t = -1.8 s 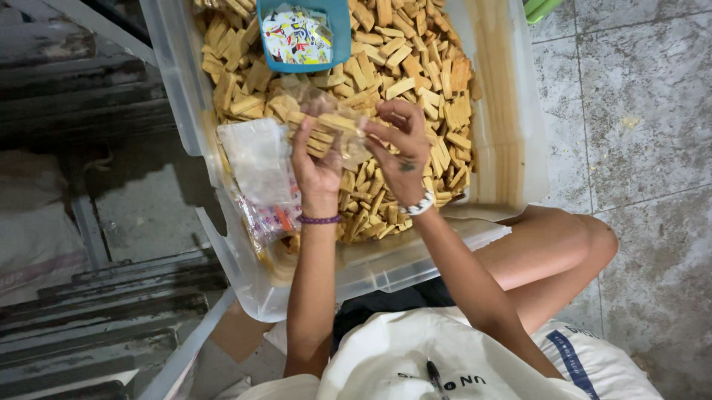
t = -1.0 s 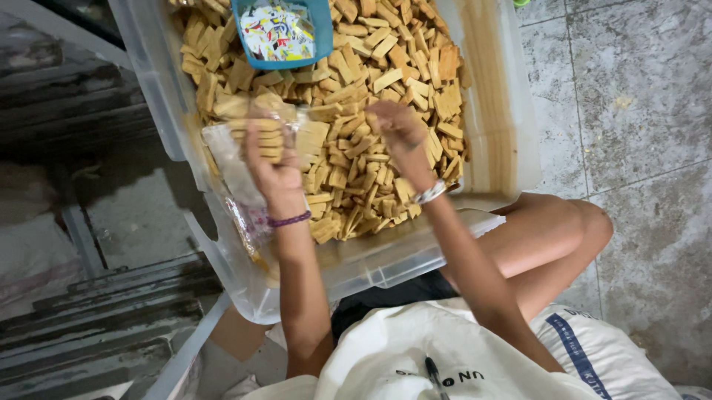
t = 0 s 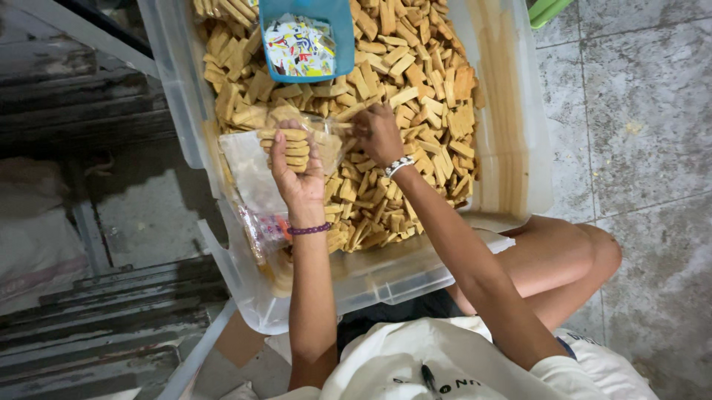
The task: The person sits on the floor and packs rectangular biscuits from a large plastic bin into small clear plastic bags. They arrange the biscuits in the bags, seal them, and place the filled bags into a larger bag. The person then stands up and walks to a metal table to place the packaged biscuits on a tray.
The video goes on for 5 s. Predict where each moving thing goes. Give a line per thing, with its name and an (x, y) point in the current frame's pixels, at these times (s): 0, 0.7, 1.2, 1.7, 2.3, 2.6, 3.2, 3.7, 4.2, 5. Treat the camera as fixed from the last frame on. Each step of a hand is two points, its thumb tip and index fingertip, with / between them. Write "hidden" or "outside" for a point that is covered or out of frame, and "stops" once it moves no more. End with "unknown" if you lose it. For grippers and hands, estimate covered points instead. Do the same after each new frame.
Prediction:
clear bag of biscuits: (295, 146) (305, 144) (313, 145) (341, 151) (354, 153) (350, 146) (351, 144) (358, 139) (361, 136) (291, 142)
rectangular biscuit: hidden hidden (403, 255) (354, 135) (344, 127) (344, 125) hidden hidden hidden hidden
left hand: (278, 138)/(280, 124) (290, 135)/(290, 123) (301, 135)/(302, 124) (331, 140)/(334, 129) (345, 142)/(348, 130) (341, 144)/(342, 134) (349, 147)/(344, 137) (357, 147)/(348, 131) (357, 142)/(350, 132) (282, 134)/(286, 130)
right hand: (354, 129)/(356, 120) (403, 217)/(407, 216) (417, 249)/(407, 249) (376, 148)/(377, 138) (371, 153)/(369, 137) (378, 149)/(374, 132) (364, 161)/(373, 147) (366, 154)/(368, 140) (376, 142)/(381, 127) (402, 125)/(392, 120)

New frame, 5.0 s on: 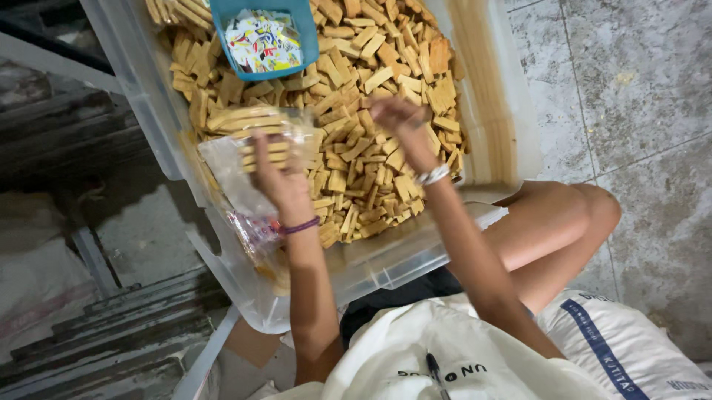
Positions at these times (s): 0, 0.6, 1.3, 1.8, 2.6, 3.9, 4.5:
clear bag of biscuits: (267, 139) (262, 138) (280, 134) (305, 134) (266, 137) (312, 133) (326, 132)
rectangular biscuit: hidden hidden (336, 37) (325, 135) hidden hidden hidden
rectangular biscuit: hidden hidden hidden hidden (391, 99) (347, 136) (339, 137)
left hand: (256, 132)/(260, 128) (251, 139)/(252, 128) (269, 138)/(270, 129) (292, 133)/(292, 124) (256, 138)/(259, 126) (298, 132)/(301, 122) (324, 132)/(318, 122)
right hand: (377, 106)/(367, 102) (347, 80)/(338, 75) (348, 38)/(350, 35) (347, 145)/(349, 132) (406, 107)/(413, 94) (367, 140)/(363, 126) (357, 148)/(354, 130)

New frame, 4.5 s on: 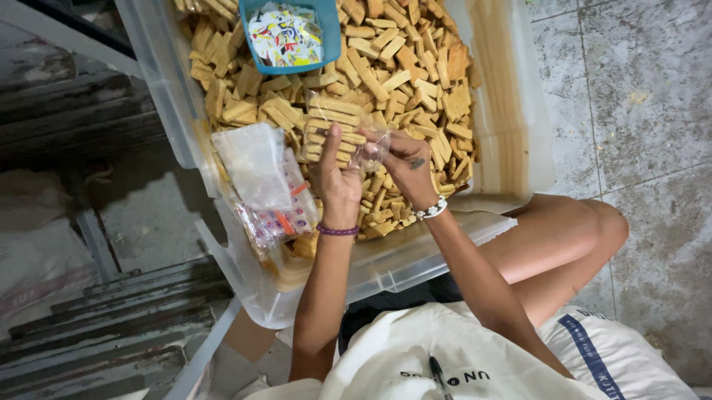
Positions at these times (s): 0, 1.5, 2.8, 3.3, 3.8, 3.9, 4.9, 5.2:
clear bag of biscuits: (338, 132) (318, 131) (311, 133) (318, 133) (321, 134) (320, 135) (345, 137) (346, 133)
rectangular biscuit: hidden hidden hidden hidden (388, 47) (387, 48) (363, 141) (361, 140)
left hand: (336, 132)/(330, 122) (311, 131)/(312, 121) (299, 132)/(302, 122) (307, 130)/(308, 120) (311, 132)/(316, 123) (310, 132)/(314, 122) (335, 134)/(338, 126) (348, 137)/(347, 133)
right hand: (369, 150)/(366, 132) (439, 99)/(438, 81) (405, 129)/(405, 120) (397, 140)/(404, 136) (387, 58)/(393, 43) (391, 60)/(394, 41) (385, 153)/(383, 136) (379, 151)/(380, 133)

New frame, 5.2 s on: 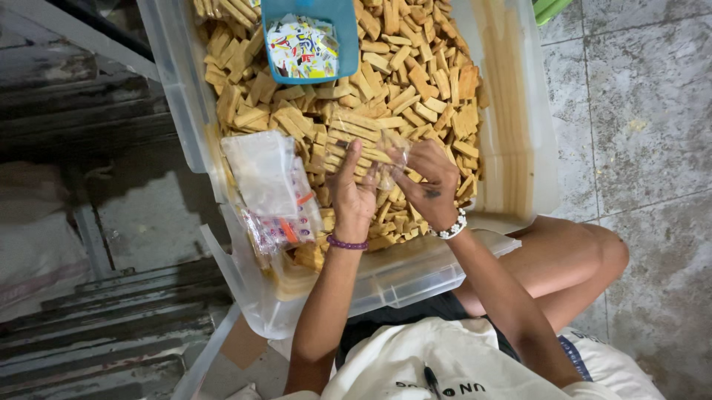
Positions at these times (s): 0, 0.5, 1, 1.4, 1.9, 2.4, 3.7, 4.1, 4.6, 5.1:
clear bag of biscuits: (358, 148) (373, 149) (392, 152) (385, 151) (381, 164) (360, 138) (371, 150) (371, 138) (378, 126) (384, 131)
small paper label: hidden hidden hidden hidden hidden hidden hidden hidden (476, 109) (393, 129)
left hand: (358, 151)/(357, 147) (369, 149)/(371, 140) (382, 157)/(395, 142) (376, 150)/(384, 143) (382, 174)/(377, 156) (361, 148)/(348, 134) (375, 159)/(370, 154) (382, 157)/(374, 141) (369, 149)/(351, 121) (385, 152)/(368, 125)
right hand: (390, 168)/(393, 150) (392, 168)/(403, 144) (392, 175)/(403, 124) (413, 164)/(421, 138) (421, 158)/(426, 164) (458, 140)/(464, 139) (335, 45)/(327, 40) (346, 34)/(338, 29) (485, 113)/(490, 107) (416, 154)/(415, 141)

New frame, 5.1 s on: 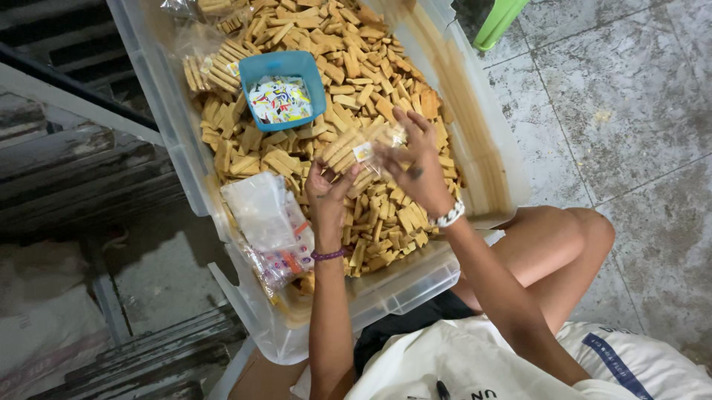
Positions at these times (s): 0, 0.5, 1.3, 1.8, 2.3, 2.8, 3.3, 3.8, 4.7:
clear bag of biscuits: (358, 156) (351, 149) (220, 60) stops
small clear plastic bag: (258, 211) (258, 211) (261, 197) (328, 165) (371, 189) (387, 206) (392, 196) (414, 218) (407, 206)
small paper label: (363, 151) (355, 142) (230, 61) hidden hidden hidden hidden hidden hidden
left hand: (356, 169)/(339, 150) (308, 165)/(320, 157) (266, 204)/(261, 202) (316, 160)/(314, 160) (339, 168)/(327, 144) (377, 170)/(377, 162) (371, 161)/(371, 162) (386, 188)/(380, 186) (374, 180)/(370, 178)
right hand: (383, 166)/(379, 156) (373, 128)/(369, 130) (301, 166)/(300, 162) (353, 165)/(348, 161) (387, 164)/(386, 153) (386, 169)/(385, 165) (387, 156)/(386, 169) (408, 162)/(411, 171) (401, 175)/(401, 176)

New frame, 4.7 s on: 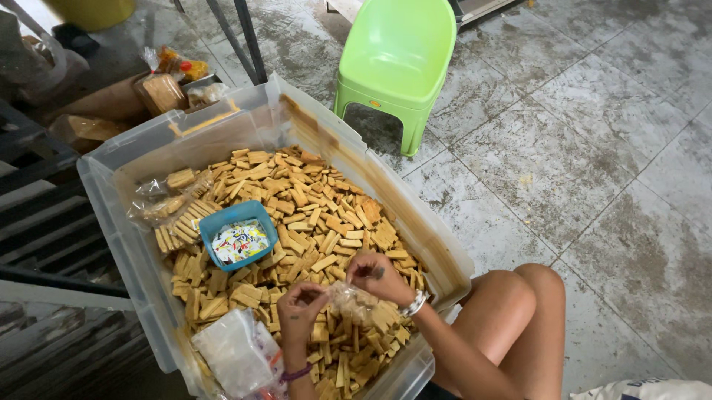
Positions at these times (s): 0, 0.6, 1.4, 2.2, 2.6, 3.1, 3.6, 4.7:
small clear plastic bag: (358, 308) (319, 327) (305, 282) (278, 297) (284, 293) (283, 298) (282, 296) (279, 293)
left hand: (327, 292)/(322, 291) (290, 293)/(301, 275) (296, 278)/(299, 267) (264, 301)/(258, 289) (271, 293)/(268, 283) (271, 297)/(268, 286) (270, 298)/(267, 287) (259, 301)/(264, 287)
right hand: (349, 280)/(349, 281) (332, 301)/(335, 305) (320, 316)/(292, 287) (347, 247)/(335, 245) (346, 274)/(346, 271) (349, 274)/(344, 274) (354, 289)/(343, 282) (333, 283)/(332, 270)

